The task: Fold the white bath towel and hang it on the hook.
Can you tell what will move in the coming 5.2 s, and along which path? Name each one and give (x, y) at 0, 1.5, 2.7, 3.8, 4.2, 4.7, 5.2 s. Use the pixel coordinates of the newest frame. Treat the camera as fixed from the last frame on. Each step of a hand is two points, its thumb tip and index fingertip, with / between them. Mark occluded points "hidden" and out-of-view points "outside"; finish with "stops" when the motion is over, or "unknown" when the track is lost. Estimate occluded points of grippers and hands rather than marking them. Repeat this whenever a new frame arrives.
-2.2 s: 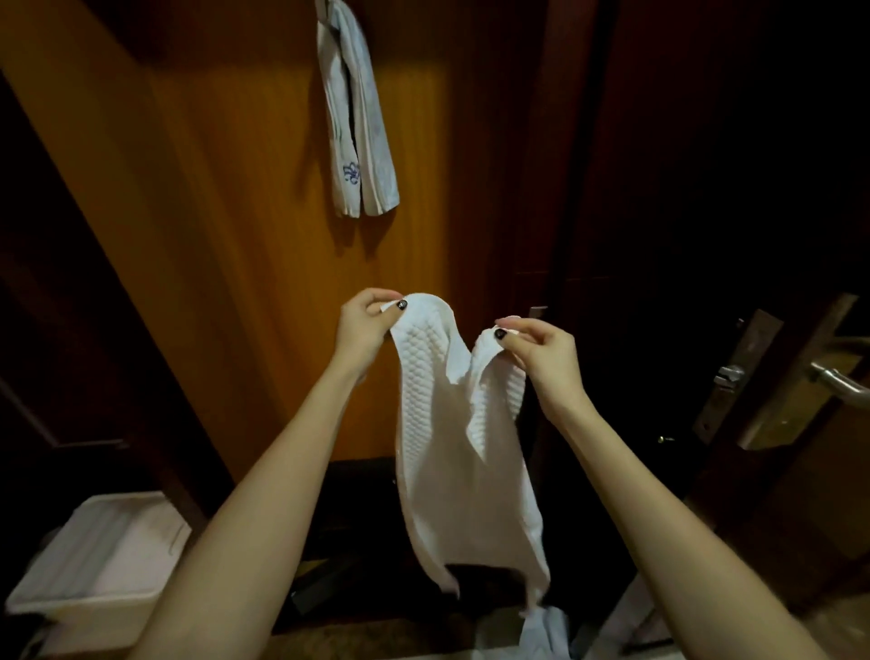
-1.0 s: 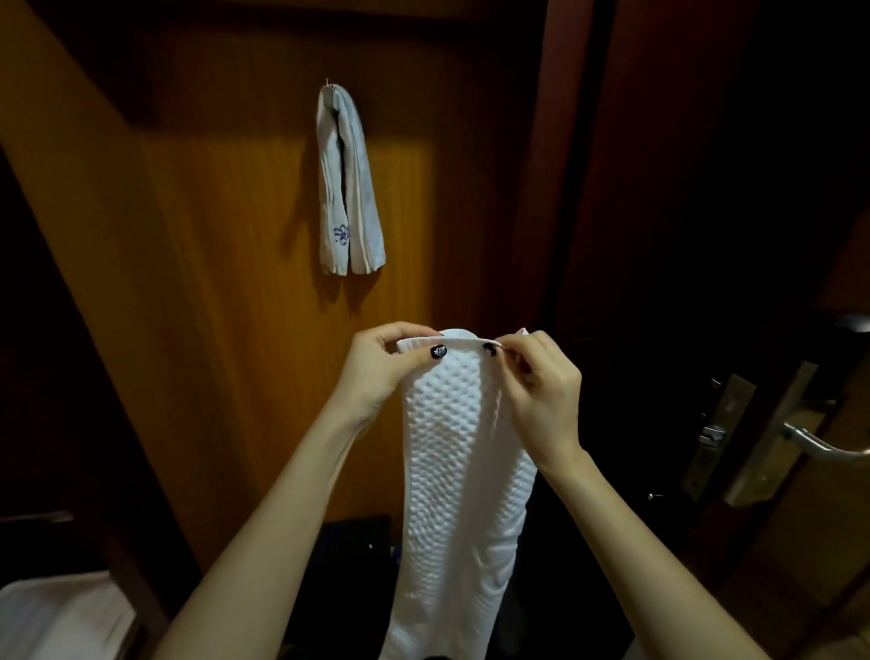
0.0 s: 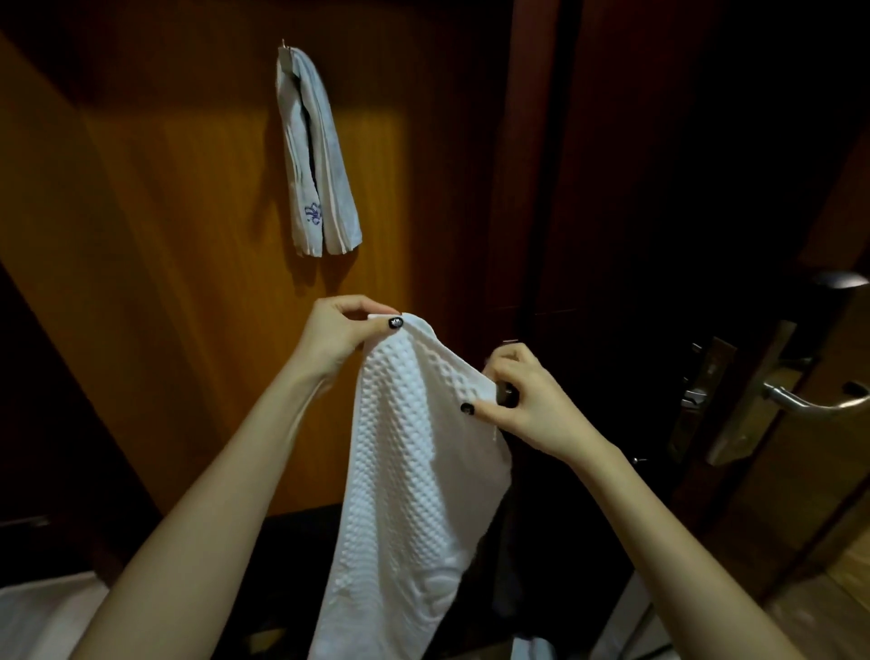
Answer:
white textured bath towel: (411, 490) (507, 477) (445, 485) (423, 481) (419, 471) (432, 457) (473, 439)
left hand: (401, 323)/(399, 316) (397, 338)/(383, 338) (397, 326)/(388, 321) (411, 300)/(411, 293) (420, 309)/(415, 292) (405, 289)/(388, 277) (435, 338)/(447, 318)
right hand: (462, 407)/(485, 401) (567, 287)/(575, 294) (540, 342)/(522, 334) (418, 306)/(427, 309) (421, 302)/(436, 302) (480, 305)/(475, 283) (502, 270)/(476, 253)

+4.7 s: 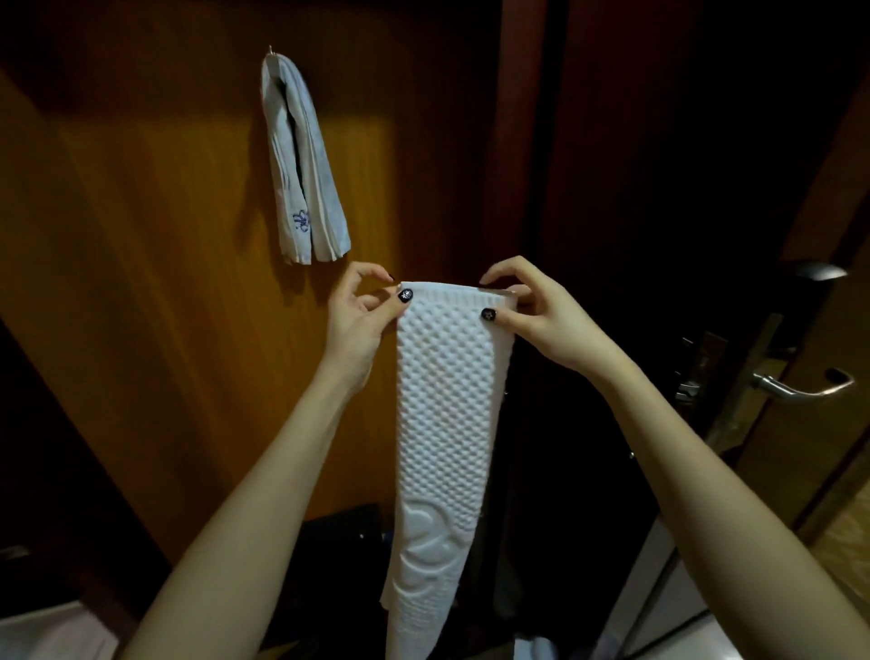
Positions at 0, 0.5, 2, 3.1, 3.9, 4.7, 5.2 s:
white textured bath towel: (443, 463) (481, 442) (490, 395) (524, 381) (550, 387) (533, 393) (502, 350)
left hand: (407, 295)/(391, 283) (439, 343)/(450, 322) (475, 286)/(438, 223) (514, 401)/(508, 407) (517, 417)/(515, 415) (525, 453)/(527, 424) (445, 407)/(465, 399)
right hand: (484, 309)/(479, 286) (504, 273)/(477, 257) (514, 259)/(506, 219) (573, 190)/(574, 135) (613, 202)/(627, 155) (590, 206)/(588, 155) (621, 177)/(591, 140)

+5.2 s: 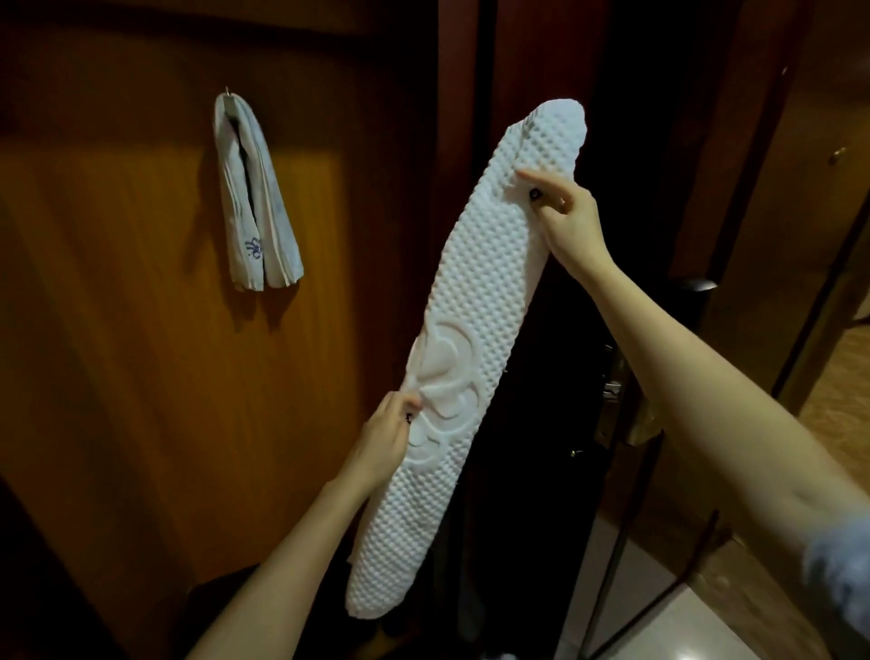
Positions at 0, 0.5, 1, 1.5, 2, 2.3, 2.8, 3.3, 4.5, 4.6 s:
white textured bath towel: (453, 361) (348, 299) (219, 187) (163, 87) (197, 71) (212, 115) (244, 174) (236, 172) (241, 182) (239, 183)
left hand: (403, 418)/(422, 408) (305, 355)/(305, 316) (140, 217)/(153, 178) (96, 104)/(111, 76) (147, 69)/(153, 48) (172, 117)/(180, 103) (248, 189)/(224, 132) (184, 171)/(174, 130) (220, 175)/(231, 165) (250, 209)/(264, 196)
right hand: (541, 211)/(516, 181) (489, 168)/(511, 120) (406, 130)/(423, 79) (337, 59)/(354, 11) (351, 64)/(360, 51) (345, 151)/(350, 155) (269, 144)/(260, 117) (279, 142)/(260, 112) (297, 206)/(292, 150) (295, 206)/(306, 149)

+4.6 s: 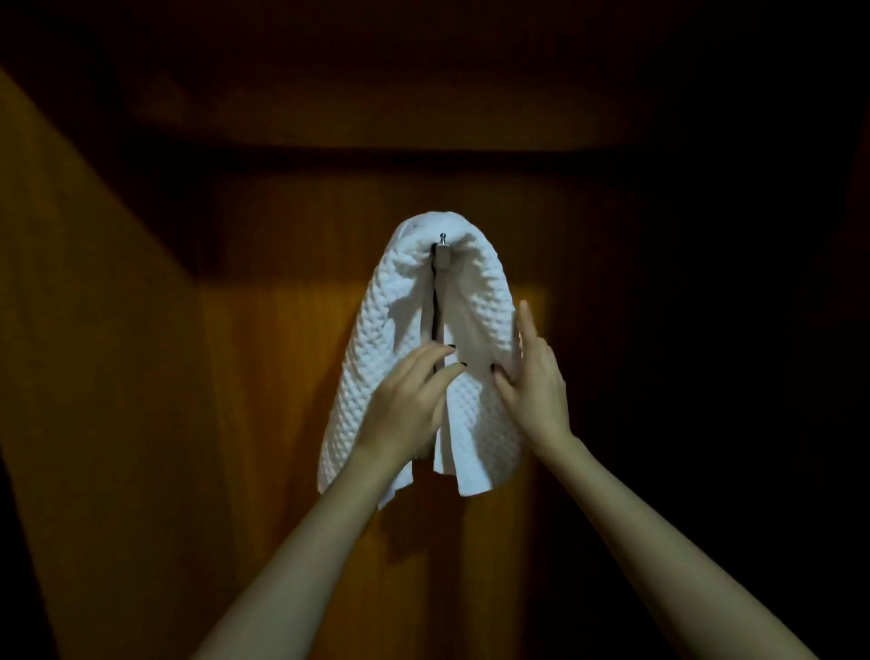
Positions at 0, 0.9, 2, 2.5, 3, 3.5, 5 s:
white textured bath towel: (428, 340) (423, 347) (429, 360) (436, 354) (444, 354) (443, 352) (470, 439)
left hand: (436, 377)/(458, 360) (545, 375)/(487, 323) (441, 410)/(440, 371) (372, 409)/(391, 364) (407, 457)/(420, 414) (415, 503)/(425, 454) outside
right hand: (492, 367)/(527, 300) (515, 417)/(548, 355) (510, 438)/(516, 392) (499, 384)/(476, 327) (494, 423)/(469, 370) (498, 494)/(487, 438) outside

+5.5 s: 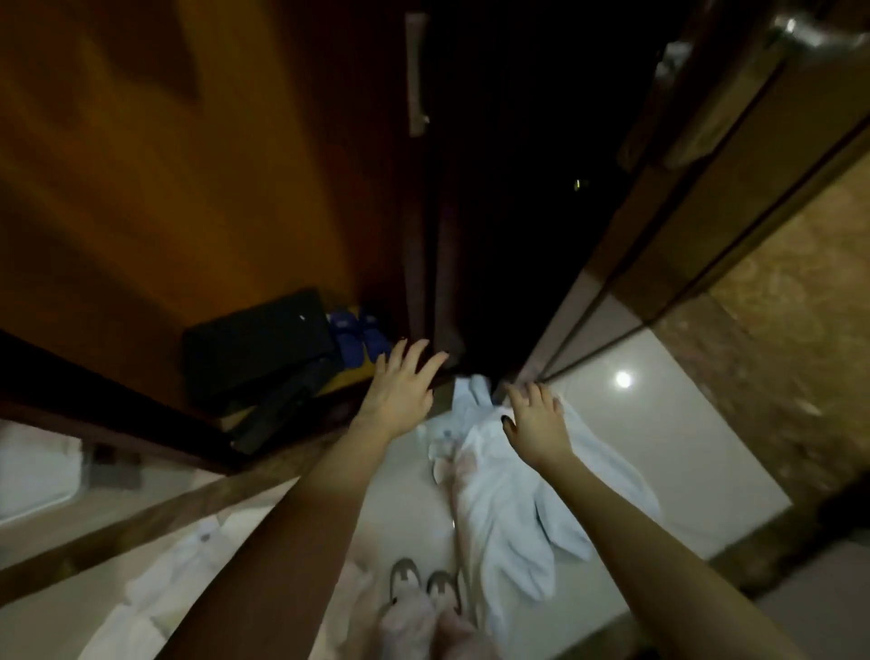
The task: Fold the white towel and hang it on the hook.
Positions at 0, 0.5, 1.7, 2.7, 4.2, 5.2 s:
smooth white towel: (496, 504) (496, 504) (484, 466) (519, 409) (223, 57) (254, 52)
left hand: (428, 387)/(440, 348) (444, 477)/(458, 456) (460, 482)/(463, 482) (537, 351)/(538, 350) outside outside
right hand: (505, 414)/(509, 379) (500, 513)/(505, 493) (493, 518)/(489, 511) (541, 402)/(555, 379) outside outside

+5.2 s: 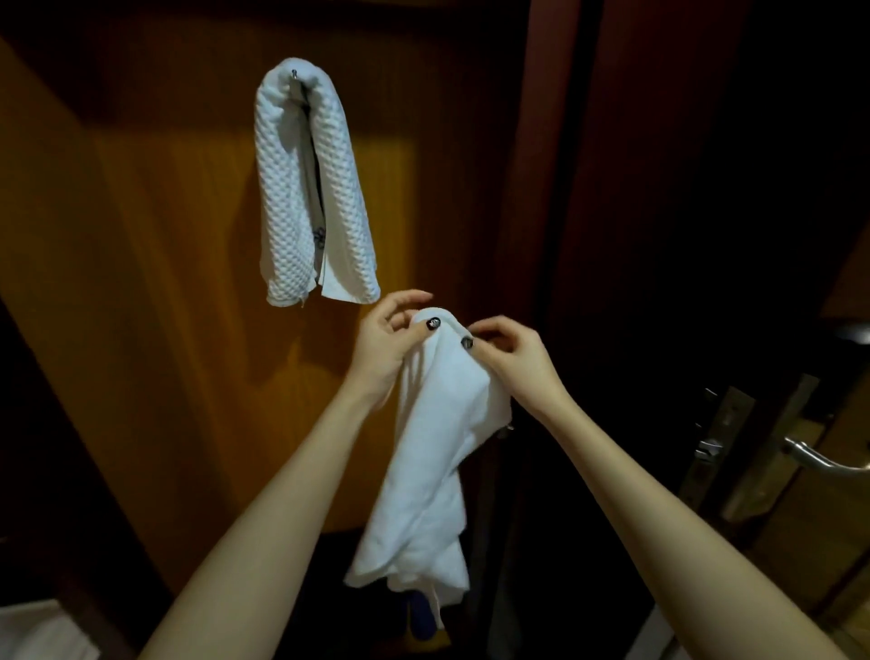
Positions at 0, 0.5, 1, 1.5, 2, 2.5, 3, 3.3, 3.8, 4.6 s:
smooth white towel: (435, 456) (403, 464) (414, 495) (399, 481) (350, 453) (368, 504) (442, 487) (416, 482) (415, 479) (399, 434)
left hand: (435, 322)/(429, 297) (346, 338)/(347, 326) (408, 356)/(394, 319) (365, 287)/(367, 296) (248, 302)/(240, 304) (329, 337)/(348, 323) (431, 366)/(413, 327) (398, 335)/(401, 325) (404, 348)/(401, 348) (366, 292)/(367, 294)
right hand: (466, 343)/(465, 332) (482, 372)/(478, 371) (415, 326)/(424, 292) (415, 411)/(408, 418) (443, 392)/(439, 366) (405, 356)/(401, 339) (427, 310)/(424, 318) (444, 310)/(440, 318) (454, 313)/(452, 324) (460, 360)/(484, 371)

